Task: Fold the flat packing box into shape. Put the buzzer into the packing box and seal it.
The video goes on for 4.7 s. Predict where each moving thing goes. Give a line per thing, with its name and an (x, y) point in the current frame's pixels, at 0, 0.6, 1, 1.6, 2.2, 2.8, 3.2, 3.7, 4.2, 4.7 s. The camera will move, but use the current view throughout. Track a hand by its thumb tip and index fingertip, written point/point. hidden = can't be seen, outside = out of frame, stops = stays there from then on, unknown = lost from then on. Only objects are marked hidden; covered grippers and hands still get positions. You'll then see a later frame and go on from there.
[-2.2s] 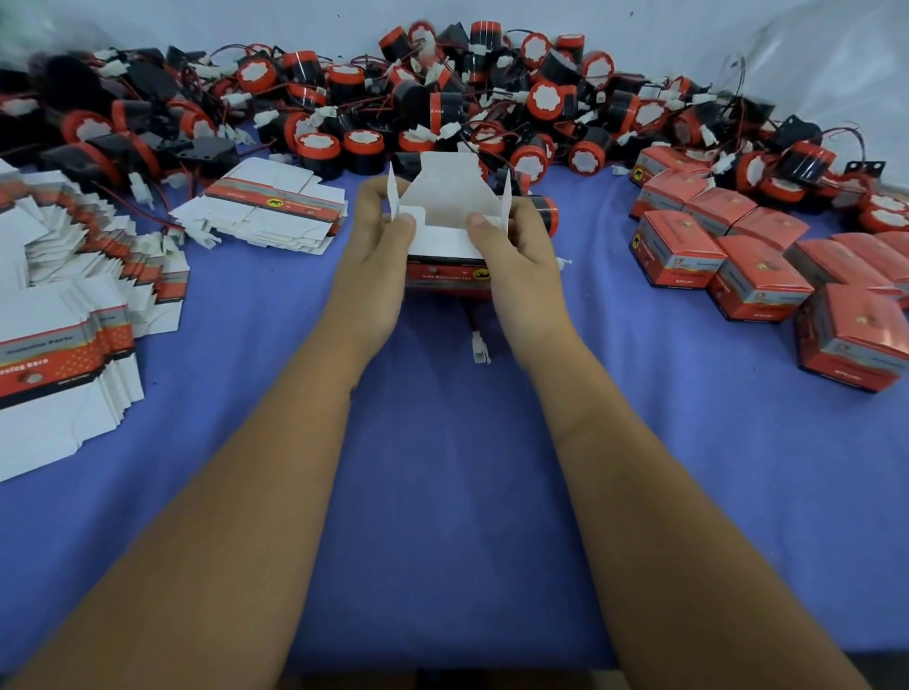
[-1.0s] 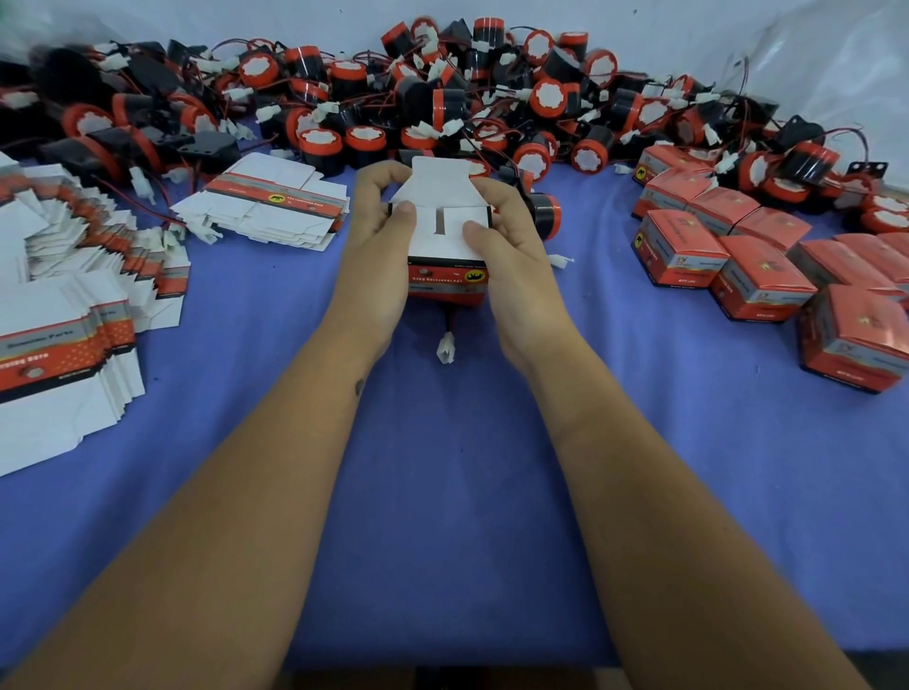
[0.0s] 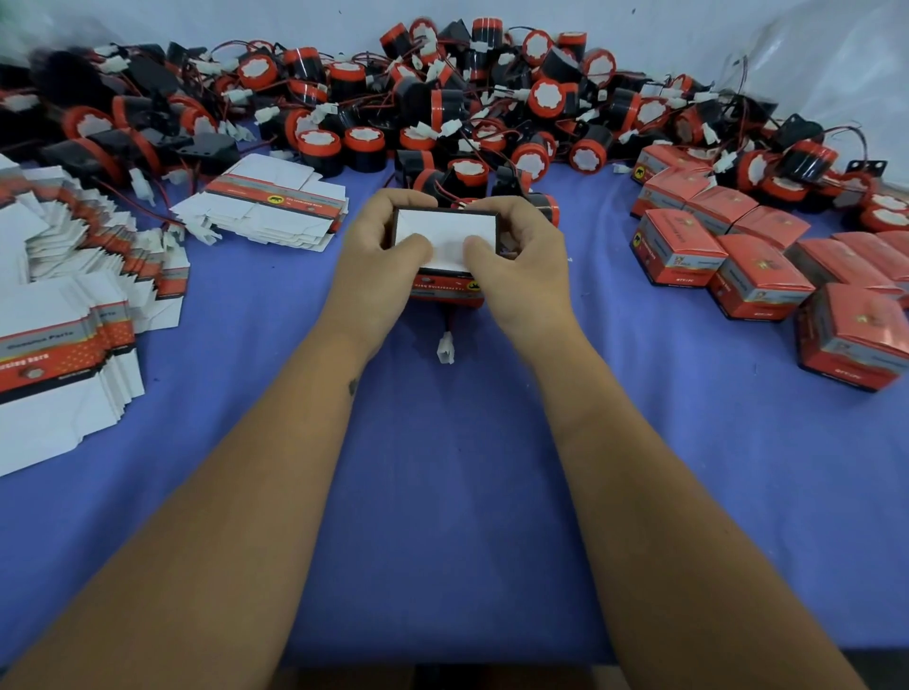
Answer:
red and black buzzer: hidden hidden hidden (484, 229) (476, 224) (621, 143) (498, 221) (460, 233) (451, 239) (443, 255)
left hand: (419, 245)/(433, 201) (415, 196)/(433, 179) (376, 183)/(353, 156) (375, 215)/(319, 194) (419, 220)/(361, 195) (442, 237)/(379, 204) (447, 278)/(414, 219) (445, 293)/(436, 223) (446, 294)/(435, 224) (452, 285)/(432, 224)
right hand: (476, 248)/(466, 213) (469, 206)/(449, 213) (460, 252)/(466, 188) (527, 278)/(527, 270) (450, 227)/(498, 225) (627, 186)/(619, 92) (499, 247)/(463, 195) (442, 260)/(465, 193) (437, 256)/(446, 213) (454, 245)/(462, 274)

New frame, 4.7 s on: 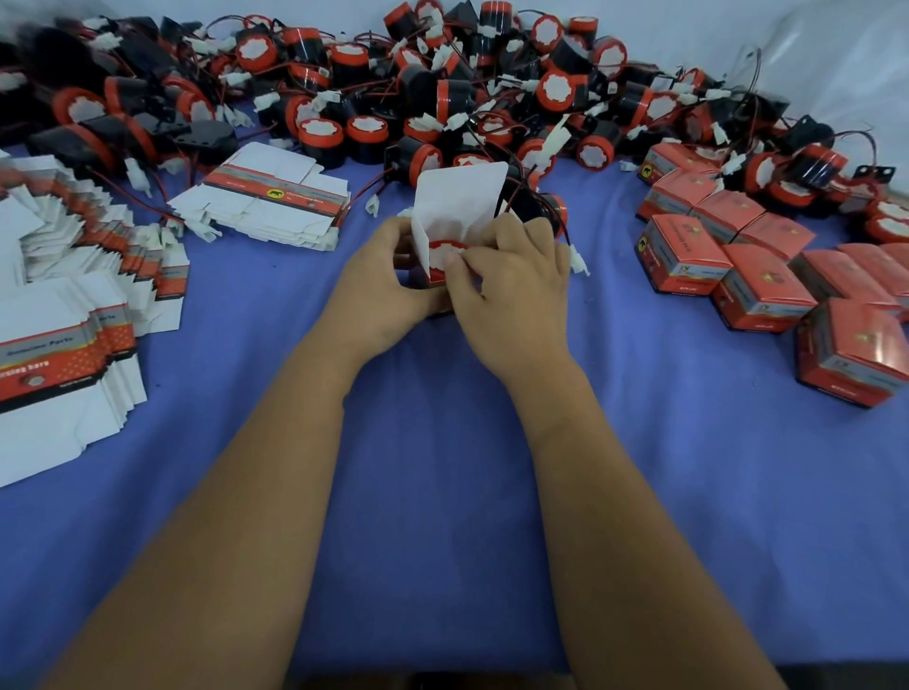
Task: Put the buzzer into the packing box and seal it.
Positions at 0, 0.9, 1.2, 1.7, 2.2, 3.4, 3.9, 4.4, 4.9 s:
left hand: (456, 291)/(438, 228) (457, 254)/(440, 227) (460, 255)/(446, 231) (451, 256)/(445, 237) (411, 229)/(445, 233) (416, 239)/(422, 226) (442, 272)/(441, 223) (431, 261)/(433, 221) (415, 257)/(428, 220)
right hand: (460, 252)/(467, 281) (496, 191)/(463, 221) (475, 253)/(484, 223) (477, 268)/(468, 225) (483, 256)/(460, 238) (471, 267)/(470, 234) (460, 273)/(470, 241) (465, 260)/(468, 234) (478, 261)/(470, 236)

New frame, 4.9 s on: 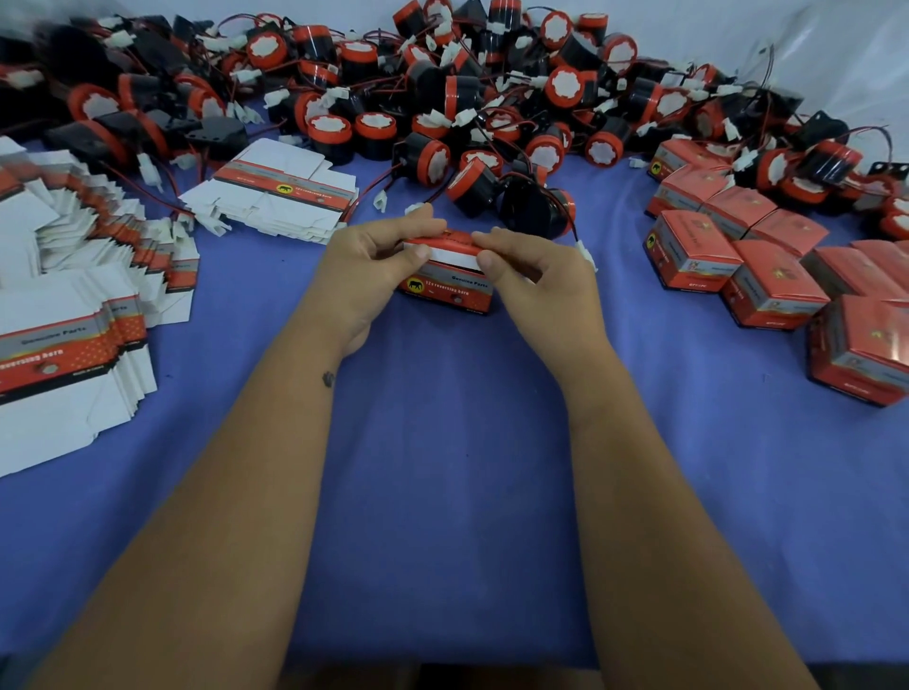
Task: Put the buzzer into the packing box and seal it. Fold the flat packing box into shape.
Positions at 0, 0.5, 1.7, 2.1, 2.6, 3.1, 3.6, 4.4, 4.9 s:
red and white packing box: hidden hidden hidden hidden hidden hidden hidden (353, 235) (421, 282)
sealed red box: (775, 283) (775, 283) (775, 283) (775, 283) (775, 283) (775, 283) (885, 275) (816, 277) (816, 277)
sealed red box: (861, 350) (861, 350) (861, 350) (861, 350) (861, 350) (861, 350) outside (885, 368) (885, 368)
left hand: (423, 252)/(435, 214) (423, 253)/(444, 226) (458, 250)/(462, 219) (465, 268)/(459, 219) (451, 278)/(467, 225) (438, 253)/(436, 190) (461, 292)/(470, 264) (389, 237)/(389, 231) (382, 263)/(383, 236)
right hand: (485, 256)/(477, 231) (495, 262)/(489, 239) (499, 260)/(501, 257) (506, 271)/(501, 255) (500, 285)/(500, 276) (529, 250)/(567, 208) (780, 296)/(776, 267) (463, 270)/(460, 245) (492, 283)/(494, 276)

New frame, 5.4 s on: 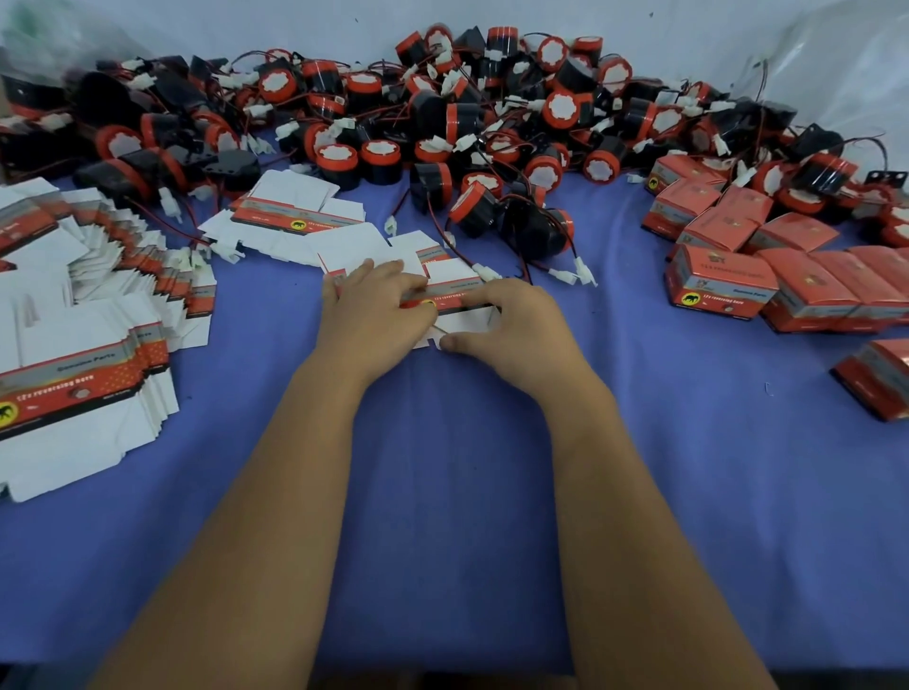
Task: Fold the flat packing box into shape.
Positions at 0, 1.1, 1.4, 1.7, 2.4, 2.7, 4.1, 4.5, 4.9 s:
red and white packing box: (433, 296) (431, 271) (399, 278) (408, 268) (453, 268) (456, 272) (455, 288) (443, 269) (434, 271)
flat packing box blank: (362, 253) hidden hidden (339, 270) stops
left hand: (431, 306)/(431, 278) (395, 266)/(426, 214) (350, 243)/(373, 213) (336, 216)/(384, 218) (420, 233)/(426, 220) (432, 264)/(428, 221) (426, 272)/(419, 235) (409, 237)/(410, 216) (411, 212)/(398, 211)
right hand: (436, 338)/(443, 303) (481, 265)/(467, 207) (456, 343)/(420, 237) (431, 305)/(434, 236) (461, 243)/(474, 233) (464, 263)/(471, 239) (467, 280)/(468, 240) (463, 254)/(447, 245) (455, 293)/(452, 246)

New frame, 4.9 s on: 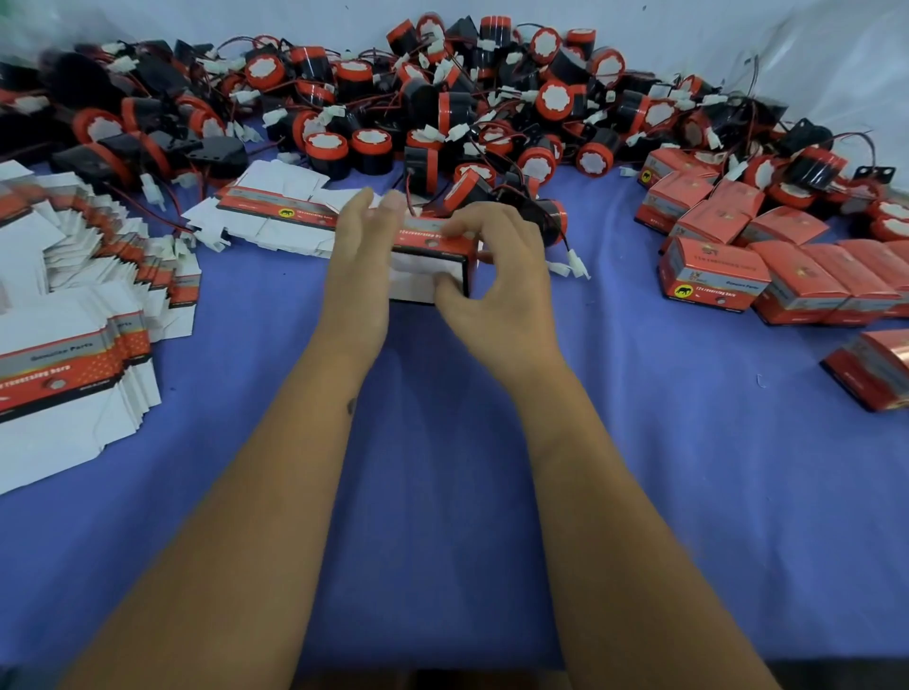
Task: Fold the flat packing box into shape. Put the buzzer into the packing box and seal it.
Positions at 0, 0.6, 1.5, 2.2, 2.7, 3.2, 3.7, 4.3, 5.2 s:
red and white packing box: (426, 259) (335, 210) (351, 196) (387, 199) (387, 195) (407, 215) (438, 256) (431, 263) (434, 266)
red and black buzzer: hidden (516, 216) (466, 242) (464, 241) (456, 260) (490, 262) (476, 242) (429, 265) (429, 266)
red and black buzzer: (469, 193) (469, 193) (417, 225) (483, 227) stops
red and black buzzer: (550, 219) (550, 219) (518, 244) (526, 241) stops
left hand: (402, 196)/(389, 198) (272, 211)/(332, 196) (309, 205)/(348, 200) (342, 204)/(386, 203) (344, 198)/(389, 197) (368, 194)/(428, 221) (440, 297)/(418, 229) (462, 299)/(430, 226) (441, 289)/(406, 220)
right hand: (447, 282)/(444, 233) (518, 276)/(523, 247) (515, 288)/(505, 292) (449, 292)/(451, 263) (441, 298)/(459, 232) (472, 252)/(499, 230) (472, 252)/(496, 202) (465, 258)/(453, 259) (501, 235)/(496, 246)

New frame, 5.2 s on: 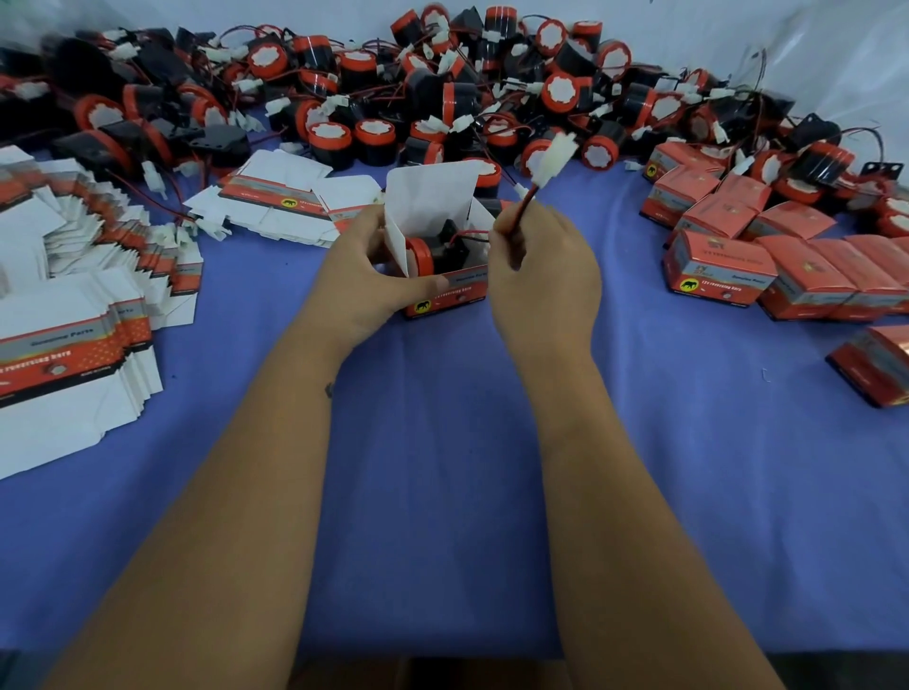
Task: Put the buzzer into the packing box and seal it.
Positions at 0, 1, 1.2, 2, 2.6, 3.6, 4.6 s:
red and white packing box: (438, 256) (377, 211) (398, 215) (433, 251) (433, 255) (433, 268) (432, 274)
red and black buzzer: (433, 256) (441, 298) (458, 298) (452, 220) (430, 259) (416, 269) (418, 270)
left hand: (445, 280)/(410, 210) (403, 238)/(349, 203) (431, 243)/(371, 204) (441, 280)/(423, 217) (437, 284)/(427, 221) (415, 261)/(421, 218) (395, 230)/(430, 218)
right hand: (506, 225)/(502, 236) (493, 294)/(505, 282) (511, 293)/(489, 272) (426, 249)/(468, 190) (436, 243)/(449, 283) (464, 231)/(460, 207) (457, 264)/(460, 231)

